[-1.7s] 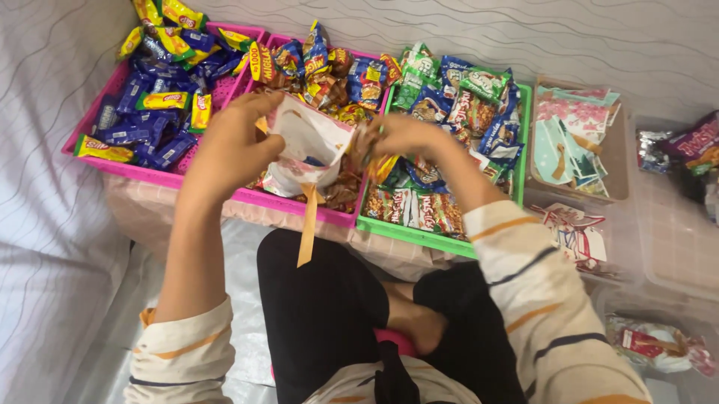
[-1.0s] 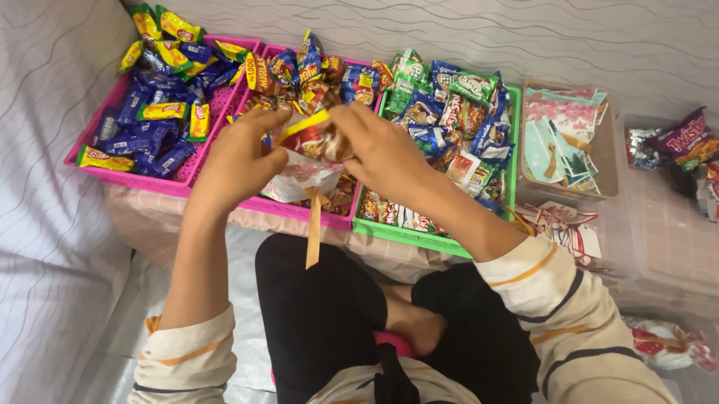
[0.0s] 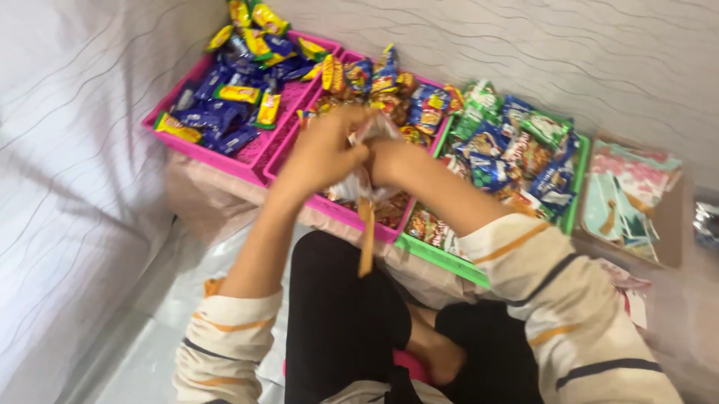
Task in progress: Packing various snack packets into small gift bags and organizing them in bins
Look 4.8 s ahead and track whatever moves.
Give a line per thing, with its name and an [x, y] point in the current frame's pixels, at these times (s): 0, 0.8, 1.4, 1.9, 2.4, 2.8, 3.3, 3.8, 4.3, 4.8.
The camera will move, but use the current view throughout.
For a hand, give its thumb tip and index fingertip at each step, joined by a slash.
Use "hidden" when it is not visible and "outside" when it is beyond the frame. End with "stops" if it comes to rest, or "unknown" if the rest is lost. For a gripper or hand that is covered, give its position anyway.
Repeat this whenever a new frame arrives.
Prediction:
pink and white gift bag with gold ribbon: [365, 168] [209, 99] [215, 101] [225, 109] [229, 110] [227, 119] [225, 116] [238, 112] [362, 119] [473, 195]
yellow and brown snack packet: hidden [206, 88] [212, 97] [220, 107] [227, 108] hidden hidden hidden hidden hidden
small yellow and green snack packet: [268, 109] [268, 109] [268, 109] [274, 103] [257, 84] [218, 89] hidden hidden hidden hidden
left hand: [360, 149]/[377, 112] [183, 81]/[178, 49] [181, 103]/[180, 63] [190, 118]/[193, 77] [196, 118]/[200, 79] [203, 112]/[205, 74] [213, 119]/[217, 80] [228, 116]/[235, 76] [334, 101]/[358, 53] [458, 159]/[481, 133]
right hand: [339, 149]/[348, 153] [284, 109]/[278, 113] [277, 135]/[263, 121] [268, 123]/[271, 115] [258, 97]/[264, 52] [238, 101]/[221, 78] [226, 123]/[231, 128] [228, 127]/[229, 122] [374, 126]/[364, 133] [477, 166]/[470, 175]

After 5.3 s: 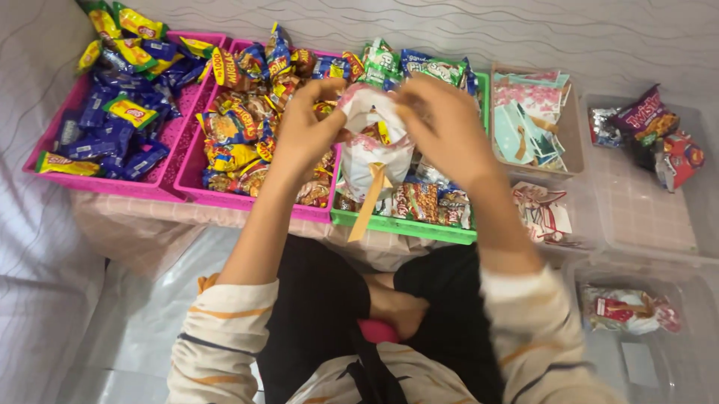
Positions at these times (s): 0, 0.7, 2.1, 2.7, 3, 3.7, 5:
pink and white gift bag with gold ribbon: [375, 146] [377, 162] [397, 153] [386, 145] [383, 146] stops
yellow and brown snack packet: [377, 131] [370, 156] [384, 147] hidden hidden hidden hidden
left hand: [343, 116]/[342, 82] [365, 194]/[368, 195] [404, 176]/[399, 198] [400, 156]/[415, 163] [404, 160]/[414, 176] [393, 152]/[405, 158] [398, 162]/[406, 166]
right hand: [396, 114]/[393, 105] [381, 195]/[380, 196] [400, 202]/[404, 207] [406, 232]/[409, 236] [379, 198]/[389, 176] [402, 229]/[383, 225] [429, 159]/[435, 141]

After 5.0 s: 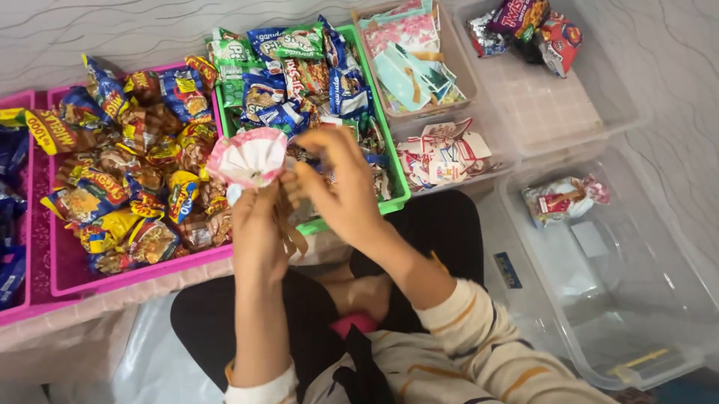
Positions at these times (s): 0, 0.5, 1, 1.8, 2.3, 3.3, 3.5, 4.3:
pink and white gift bag with gold ribbon: [253, 171] [254, 161] [257, 162] [261, 175] [259, 188] [258, 180] [257, 178] [257, 170]
white gift tag with red string: hidden hidden hidden hidden [451, 162] [263, 224] [273, 237] [307, 227]
left hand: [275, 175]/[289, 174] [275, 171]/[292, 167] [273, 171]/[284, 171] [270, 183]/[286, 173] [268, 196]/[279, 205] [260, 201]/[276, 209] [245, 196]/[267, 202] [270, 193]/[280, 200]
right hand: [300, 163]/[296, 143] [283, 207]/[274, 206] [276, 205]/[273, 212] [443, 162]/[441, 160] [455, 158]/[452, 152] [286, 207]/[272, 207] [277, 222]/[262, 233] [299, 207]/[304, 207]

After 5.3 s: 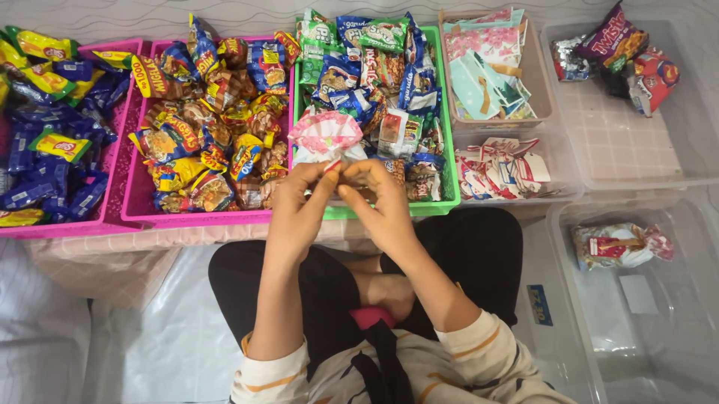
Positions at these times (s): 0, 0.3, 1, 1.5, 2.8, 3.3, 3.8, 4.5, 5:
pink and white gift bag with gold ribbon: [327, 146] [326, 147] [328, 150] [325, 148] [327, 151] [327, 158] [326, 159] [315, 161] [322, 153]
left hand: [334, 171]/[343, 167] [334, 181]/[339, 169] [341, 175]/[328, 174] [341, 164]/[355, 165] [346, 175]/[351, 172] [337, 179]/[345, 177] [338, 195]/[340, 181] [318, 199]/[325, 191] [322, 181]/[331, 174]
right hand: [339, 189]/[344, 172] [338, 179]/[347, 166] [371, 168]/[366, 159] [354, 200]/[357, 181] [355, 189]/[350, 187] [347, 188]/[346, 187] [345, 176]/[342, 177] [330, 181]/[323, 175] [337, 169]/[327, 163]

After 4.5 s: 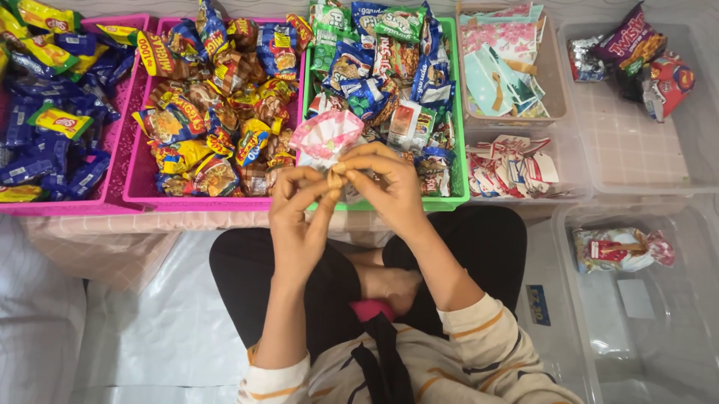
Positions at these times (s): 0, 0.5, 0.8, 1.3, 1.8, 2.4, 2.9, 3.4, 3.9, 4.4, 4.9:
pink and white gift bag with gold ribbon: [330, 150] [337, 143] [338, 139] [338, 134] [336, 132] [337, 130] [335, 130] [339, 134] [339, 132] [341, 135] [338, 138]
left hand: [332, 189]/[339, 182] [335, 172]/[345, 165] [335, 167]/[346, 161] [333, 156]/[341, 150] [338, 154]/[329, 141] [337, 152]/[340, 154] [331, 146]/[335, 145] [335, 149]/[341, 153] [328, 155]/[340, 145] [328, 145]/[330, 127] [303, 131]/[288, 123]
right hand: [344, 172]/[338, 166] [351, 160]/[342, 153] [350, 152]/[343, 149] [349, 143]/[352, 139] [340, 147]/[336, 145] [344, 138]/[341, 136] [367, 142]/[350, 130] [341, 160]/[343, 149] [345, 154]/[347, 151] [349, 148]/[353, 150] [366, 146]/[368, 149]

